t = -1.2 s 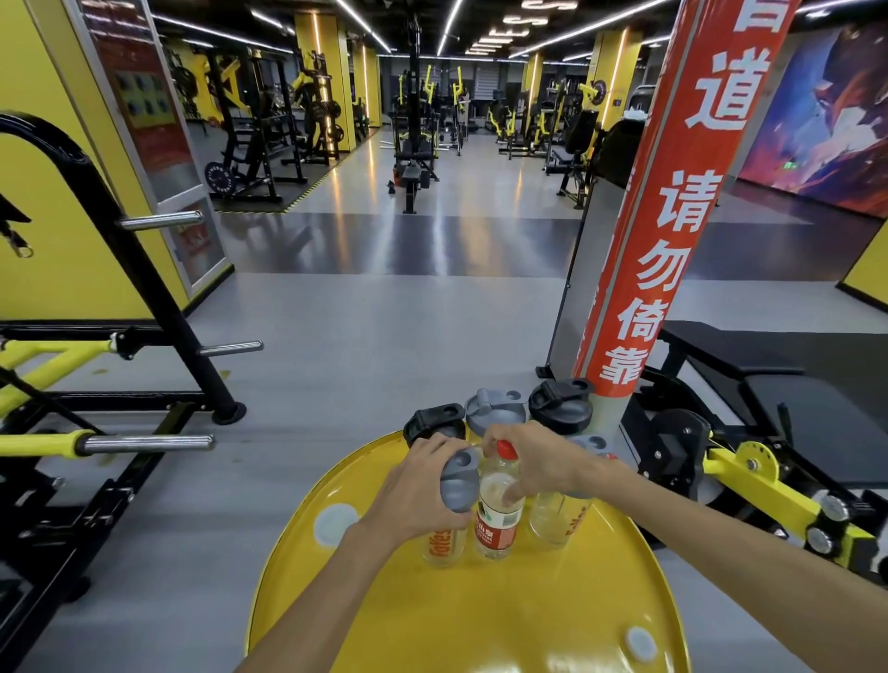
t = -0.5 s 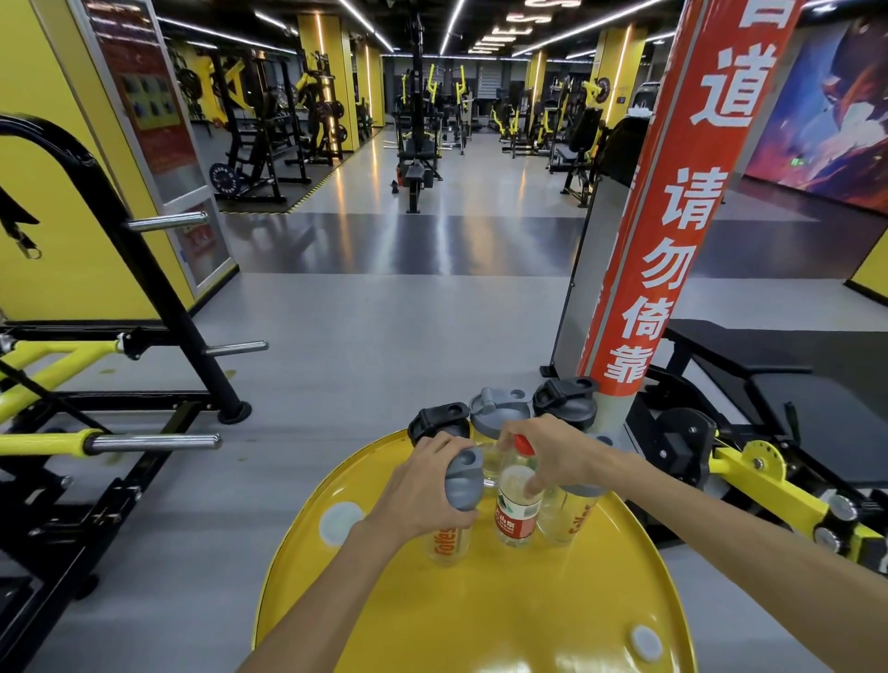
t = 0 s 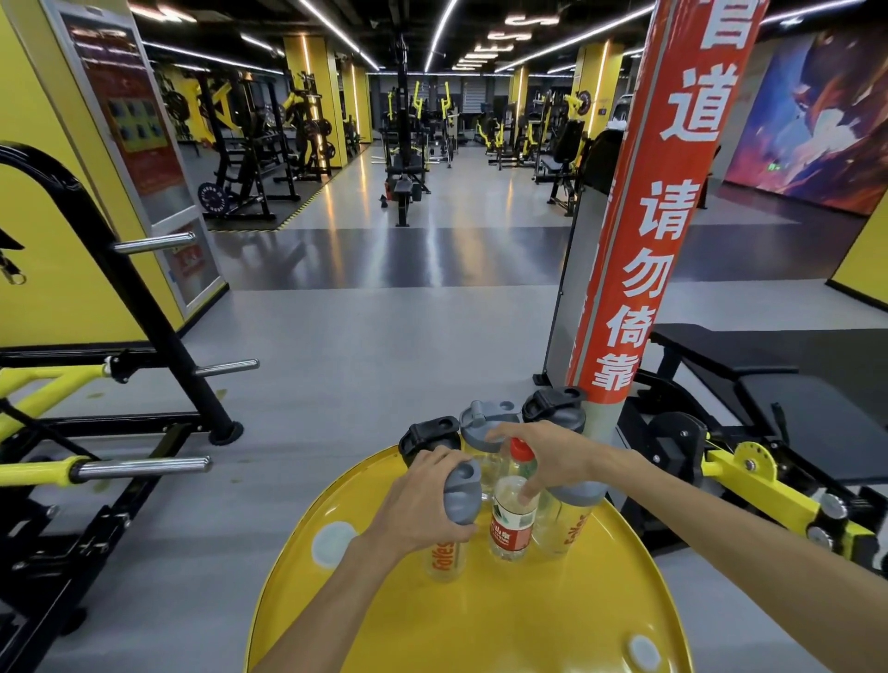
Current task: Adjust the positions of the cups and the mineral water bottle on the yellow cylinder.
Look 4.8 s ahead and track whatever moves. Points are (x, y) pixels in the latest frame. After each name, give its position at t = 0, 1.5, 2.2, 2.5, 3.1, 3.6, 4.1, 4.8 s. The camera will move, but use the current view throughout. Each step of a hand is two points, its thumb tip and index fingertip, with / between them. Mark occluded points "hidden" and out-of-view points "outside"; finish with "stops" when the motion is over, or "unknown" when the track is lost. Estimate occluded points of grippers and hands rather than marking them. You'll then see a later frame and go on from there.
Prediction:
clear shaker cup with gray lid: (448, 520) (461, 511) (463, 509) (463, 509) stops
left hand: (480, 526)/(474, 460) (499, 522)/(488, 451) (500, 522)/(490, 451) (501, 523)/(489, 452) (446, 435)/(443, 425) (450, 450)/(434, 423) (446, 449)/(446, 427) (446, 446)/(454, 425)
right hand: (520, 499)/(488, 434) (526, 471)/(514, 441) (583, 509)/(545, 446) (586, 506)/(545, 444) (567, 485)/(546, 428) (550, 451)/(537, 409) (518, 457)/(507, 411) (515, 465)/(503, 424)

